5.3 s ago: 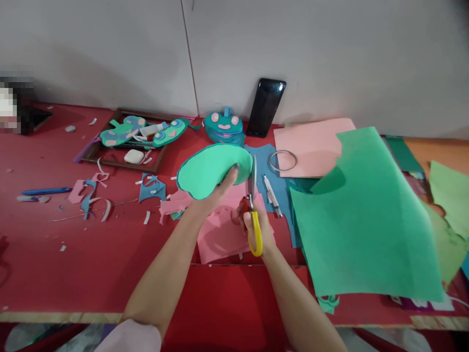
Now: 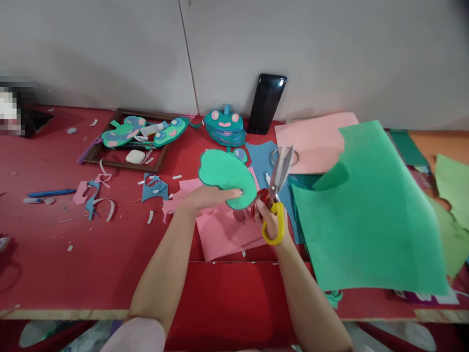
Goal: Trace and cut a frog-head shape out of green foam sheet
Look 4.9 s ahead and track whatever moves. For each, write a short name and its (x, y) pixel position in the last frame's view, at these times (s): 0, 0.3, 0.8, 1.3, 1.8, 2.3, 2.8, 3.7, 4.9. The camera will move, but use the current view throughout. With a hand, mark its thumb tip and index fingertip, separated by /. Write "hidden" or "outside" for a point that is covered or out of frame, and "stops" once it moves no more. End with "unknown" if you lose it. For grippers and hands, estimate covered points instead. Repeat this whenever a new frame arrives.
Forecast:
green foam frog-head cutout: (228, 177) (236, 183) (245, 179) (244, 170) (224, 157) (207, 150) (209, 152) (213, 156) (220, 164)
scissors with yellow and red handles: (274, 194) (287, 192) (288, 193) (288, 193) (265, 196) (259, 203) stops
left hand: (240, 189)/(238, 187) (248, 196)/(246, 195) (255, 194)/(250, 199) (255, 185)/(255, 188) (239, 171)/(233, 181) (232, 162)/(228, 170) unknown
right hand: (255, 199)/(259, 207) (264, 195)/(265, 201) (262, 196)/(264, 199) (262, 195)/(264, 200) (253, 199)/(252, 208) (251, 213)/(245, 209) (251, 213)/(248, 213) (253, 211)/(248, 212) (249, 209)/(250, 212)

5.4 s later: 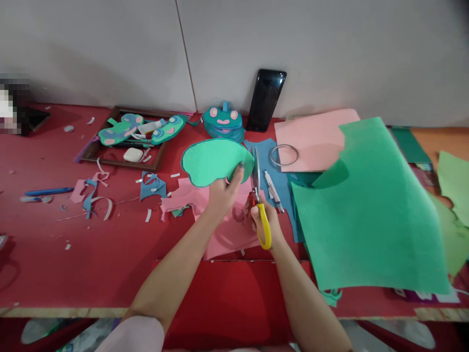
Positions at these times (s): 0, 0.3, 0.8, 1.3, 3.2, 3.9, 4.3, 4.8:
green foam frog-head cutout: (218, 161) (218, 160) (217, 159) (215, 154) (215, 150) (245, 183) (252, 179) (251, 180)
scissors with yellow and red handles: (259, 198) (259, 198) (258, 197) (257, 197) (266, 192) (277, 190) stops
left hand: (242, 166)/(238, 183) (242, 164)/(235, 183) (242, 165)/(233, 185) (238, 163)/(235, 172) (235, 163)/(227, 170) (250, 202)/(243, 206) (252, 189)/(245, 195) (255, 189)/(250, 193)
right hand: (251, 206)/(249, 211) (251, 206)/(249, 211) (250, 206)/(249, 211) (247, 206)/(250, 212) (251, 196)/(257, 208) (256, 195)/(263, 202) stops

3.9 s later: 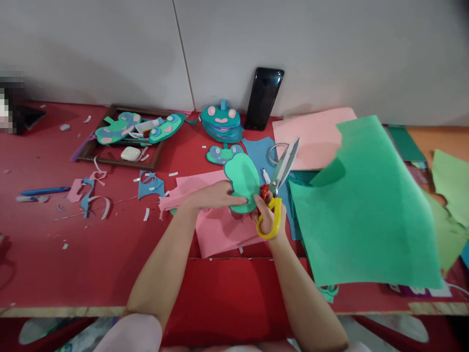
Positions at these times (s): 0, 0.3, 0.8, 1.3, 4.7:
green foam frog-head cutout: (243, 182) (250, 177) (248, 179) (249, 175) (230, 152)
scissors with yellow and red handles: (274, 189) (277, 189) (277, 189) hidden (257, 196)
left hand: (248, 201)/(241, 204) (250, 187)/(243, 194) (253, 187)/(248, 192) (252, 183)/(248, 188) (238, 163)/(222, 175)

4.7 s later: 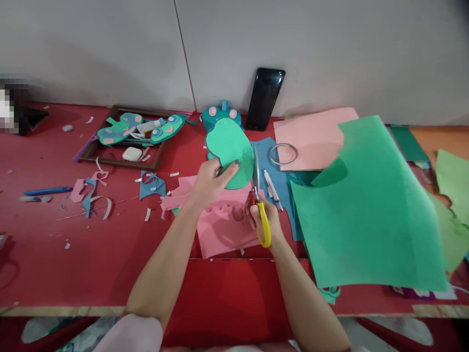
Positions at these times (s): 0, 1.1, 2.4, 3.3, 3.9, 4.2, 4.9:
green foam frog-head cutout: (231, 153) (230, 153) (231, 153) (233, 154) (234, 157) (244, 168) (246, 193)
scissors with yellow and red handles: (258, 197) (258, 196) (261, 192) (262, 194) (264, 192) (277, 190) (287, 188)
left hand: (239, 163)/(223, 175) (238, 163)/(223, 175) (237, 164)/(230, 173) (240, 166)/(235, 164) (240, 168)/(237, 154) (243, 179)/(236, 179) (246, 198)/(244, 197)
right hand: (247, 205)/(248, 210) (248, 204)/(249, 211) (251, 200)/(254, 211) (248, 199)/(254, 208) (249, 197)/(254, 206) (257, 193)/(262, 202) (264, 190)/(267, 200)

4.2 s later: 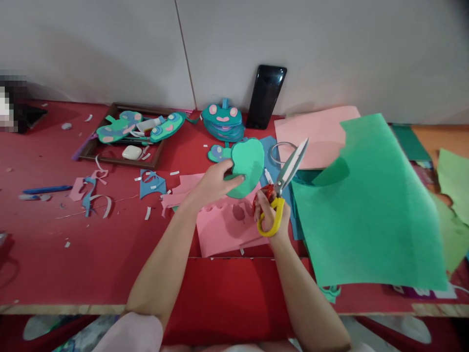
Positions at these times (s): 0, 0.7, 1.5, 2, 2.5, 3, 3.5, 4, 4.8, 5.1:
green foam frog-head cutout: (245, 167) (247, 192) (233, 182) (229, 175) (227, 175) (227, 176) (229, 175) (234, 172) stops
scissors with yellow and red handles: (278, 189) (288, 187) (270, 191) (262, 195) stops
left hand: (244, 177)/(237, 178) (247, 197)/(245, 196) (240, 170)/(239, 170) (233, 164)/(232, 162) (231, 164)/(231, 162) (231, 164)/(232, 162) (234, 162)/(233, 159) (238, 160)/(237, 158) (236, 161)/(234, 161) (238, 161)/(236, 162)
right hand: (258, 192)/(262, 201) (265, 190)/(267, 199) (256, 195)/(257, 201) (251, 203)/(252, 208) (258, 201)/(251, 207) (255, 202)/(254, 211) (256, 201)/(252, 209) stops

